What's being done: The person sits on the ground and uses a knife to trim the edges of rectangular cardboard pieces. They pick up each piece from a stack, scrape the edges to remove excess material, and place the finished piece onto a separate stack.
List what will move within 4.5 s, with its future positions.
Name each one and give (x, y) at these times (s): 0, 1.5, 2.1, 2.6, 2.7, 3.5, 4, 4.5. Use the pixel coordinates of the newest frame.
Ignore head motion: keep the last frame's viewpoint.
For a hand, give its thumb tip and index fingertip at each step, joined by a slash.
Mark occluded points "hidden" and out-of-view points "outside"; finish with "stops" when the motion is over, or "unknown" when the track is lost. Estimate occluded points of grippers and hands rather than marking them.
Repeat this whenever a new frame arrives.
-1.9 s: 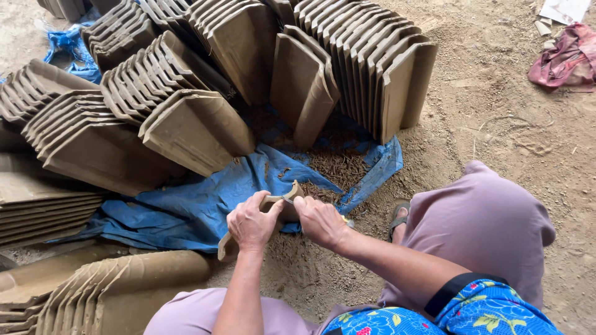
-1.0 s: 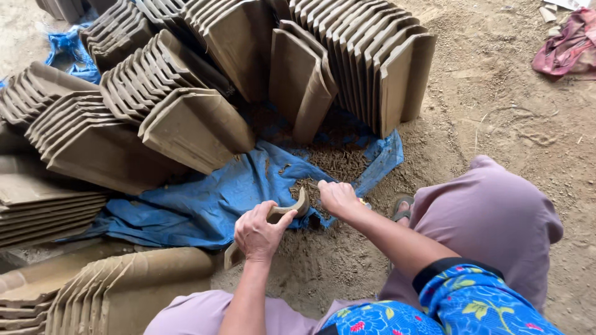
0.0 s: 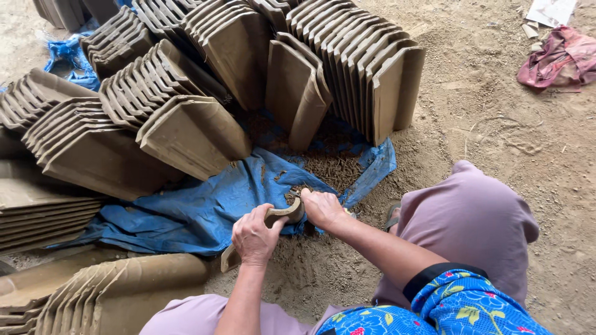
brown curved tile piece: (277, 216) (265, 221) (243, 230) (244, 230) (249, 231) (240, 234) stops
small knife with pink wrapped handle: (317, 201) (318, 196) (295, 213) (308, 213) (322, 217) (305, 214) (308, 214) (310, 214)
left hand: (287, 220)/(271, 209) (255, 220)/(258, 214) (215, 233)/(229, 222) (205, 239)/(223, 225) (202, 239)/(220, 226) (198, 243)/(215, 229) stops
right hand: (312, 201)/(310, 202) (303, 183)/(310, 195) (291, 215)/(292, 217) (304, 212)/(305, 215) (321, 215)/(322, 219) (298, 215)/(301, 219) (276, 211)/(279, 216) (306, 213)/(308, 217)

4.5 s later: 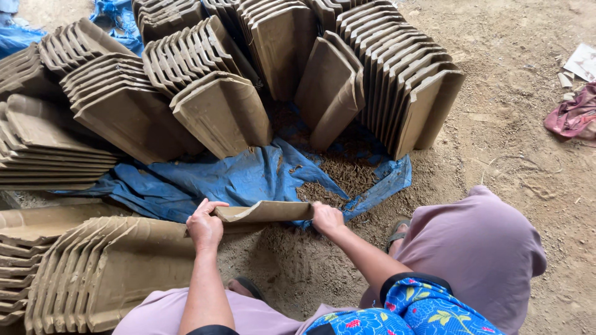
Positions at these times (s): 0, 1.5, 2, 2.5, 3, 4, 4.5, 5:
brown curved tile piece: (253, 214) (253, 217) (258, 212) (254, 217) (256, 217) (252, 222) (231, 213) (284, 195)
small knife with pink wrapped handle: (319, 212) (308, 210) (324, 208) (287, 228) (312, 209) (323, 235) (303, 230) (307, 178)
left hand: (208, 216)/(226, 206) (215, 215)/(235, 206) (208, 216)/(224, 204) (210, 217)/(226, 206) (214, 217)/(233, 207) (223, 222)/(216, 220) (199, 223)/(194, 210) (266, 221)/(273, 199)
right hand: (317, 210)/(317, 214) (293, 216)/(296, 220) (327, 197)/(318, 213) (290, 198)/(285, 217) (294, 210)/(296, 216) (315, 218)/(317, 220) (297, 216)/(291, 209) (297, 174)/(297, 172)

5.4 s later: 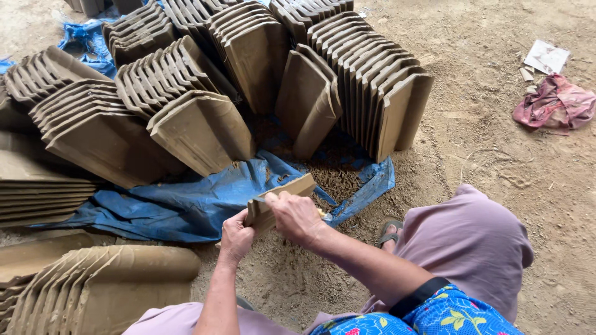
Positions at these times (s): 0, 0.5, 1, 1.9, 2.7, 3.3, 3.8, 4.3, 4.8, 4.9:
brown curved tile piece: (272, 203) (259, 212) (275, 202) (268, 212) (267, 214) (265, 205) (272, 201) (254, 218) (258, 214) (259, 214)
small knife with pink wrapped handle: (284, 205) (309, 196) (268, 214) (297, 203) (340, 197) (261, 228) (267, 213) (300, 192) (306, 187) (307, 186)
left hand: (255, 231)/(261, 217) (241, 218)/(236, 213) (251, 224)/(246, 219) (250, 222)/(245, 216) (244, 219)/(243, 219) (236, 210)/(252, 217) (237, 211)/(244, 215) (219, 214)/(221, 218) stops
right hand: (276, 205)/(274, 206) (296, 196)/(301, 198) (262, 216)/(261, 218) (297, 206)/(293, 204) (343, 200)/(341, 201) (254, 214)/(257, 230) (251, 213)/(250, 216) (288, 190)/(288, 192) (302, 184)/(301, 185) (304, 184)/(303, 185)

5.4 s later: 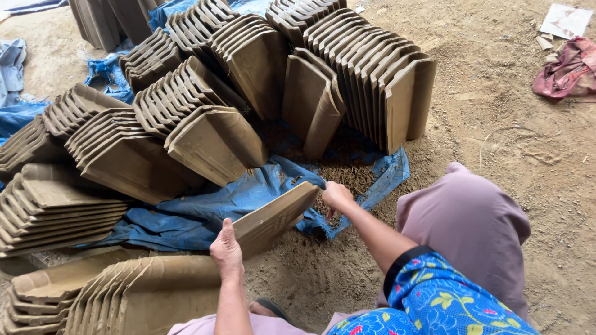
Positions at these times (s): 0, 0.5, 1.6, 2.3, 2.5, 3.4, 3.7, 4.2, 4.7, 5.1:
brown curved tile piece: (270, 220) (259, 225) (253, 238) (284, 196) (278, 209) (283, 198) (282, 192) (282, 192) (284, 193) (287, 196)
small knife with pink wrapped handle: (329, 195) (323, 200) (303, 202) (272, 208) (295, 171) (294, 225) (301, 183) (313, 159) stops
left hand: (227, 221)/(229, 222) (206, 222)/(212, 228) (208, 261)/(206, 261) (257, 211)/(269, 203) (276, 219)/(271, 201) (284, 212)/(272, 198) (282, 210)/(275, 201) (284, 204)/(280, 194) (288, 203)/(284, 195) (291, 229)/(292, 202)
right hand: (331, 195)/(327, 186) (319, 199)/(316, 198) (304, 208)/(302, 208) (268, 207)/(262, 207) (290, 173)/(297, 176) (280, 211)/(293, 218) (298, 183)/(300, 183) (309, 155)/(312, 158) (319, 161)/(318, 160) (311, 171)/(304, 156)

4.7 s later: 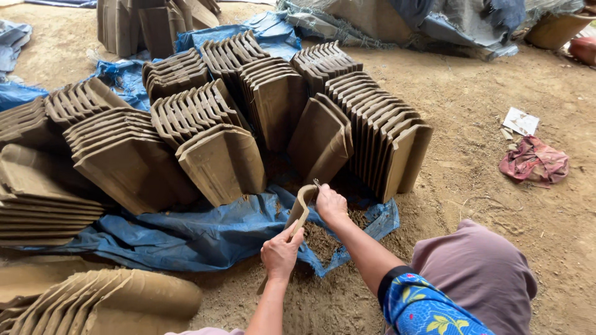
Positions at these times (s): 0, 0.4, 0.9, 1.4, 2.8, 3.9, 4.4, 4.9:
brown curved tile piece: (296, 220) (299, 223) (292, 226) (292, 222) (286, 225) (287, 227) (280, 232) (273, 247)
small knife with pink wrapped handle: (322, 191) (323, 190) (316, 224) (310, 212) (302, 211) (321, 195) (307, 219) (317, 224)
left hand: (300, 230)/(294, 222) (298, 257)/(301, 230) (289, 241)/(288, 229) (290, 239)/(287, 228) (283, 235)/(279, 225) (284, 236)/(278, 225) (281, 235)/(272, 232) (229, 221)/(214, 219)
right hand: (325, 196)/(323, 196) (317, 205)/(312, 189) (300, 220)/(300, 222) (306, 212)/(308, 211) (290, 207)/(298, 221) (317, 189)/(323, 197) (296, 213)/(298, 218) (304, 234)/(308, 230)

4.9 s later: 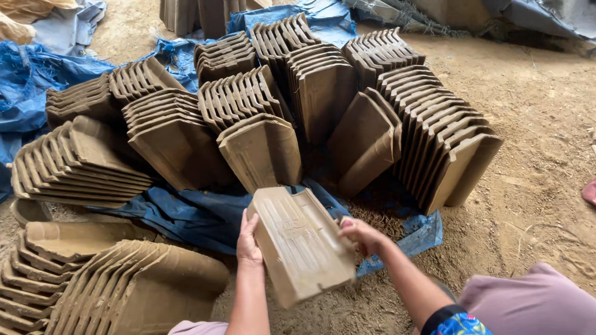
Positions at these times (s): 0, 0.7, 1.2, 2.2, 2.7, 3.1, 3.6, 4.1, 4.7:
brown curved tile piece: (300, 244) (279, 171) (266, 157) stops
brown curved tile piece: (172, 290) (172, 290) (172, 290) (184, 298) (227, 262) (311, 246) (340, 231) (317, 230) (329, 228)
small knife with pink wrapped handle: (349, 228) (326, 158) (310, 149) (171, 268) (255, 237) (346, 209) (387, 198) (345, 226) (372, 214)
left hand: (260, 210)/(246, 205) (244, 177)/(250, 173) (222, 157)/(242, 172) (131, 322)/(127, 309) (201, 278)/(211, 253) (308, 248)/(312, 223) (365, 236)/(358, 209) (326, 223)/(320, 202) (338, 229)/(333, 206)
right hand: (333, 236)/(338, 232) (316, 160)/(317, 162) (302, 138)/(303, 135) (164, 273)/(163, 270) (251, 242)/(253, 238) (344, 211)/(346, 213) (383, 198)/(384, 196) (348, 228)/(345, 225) (374, 216)/(370, 213)

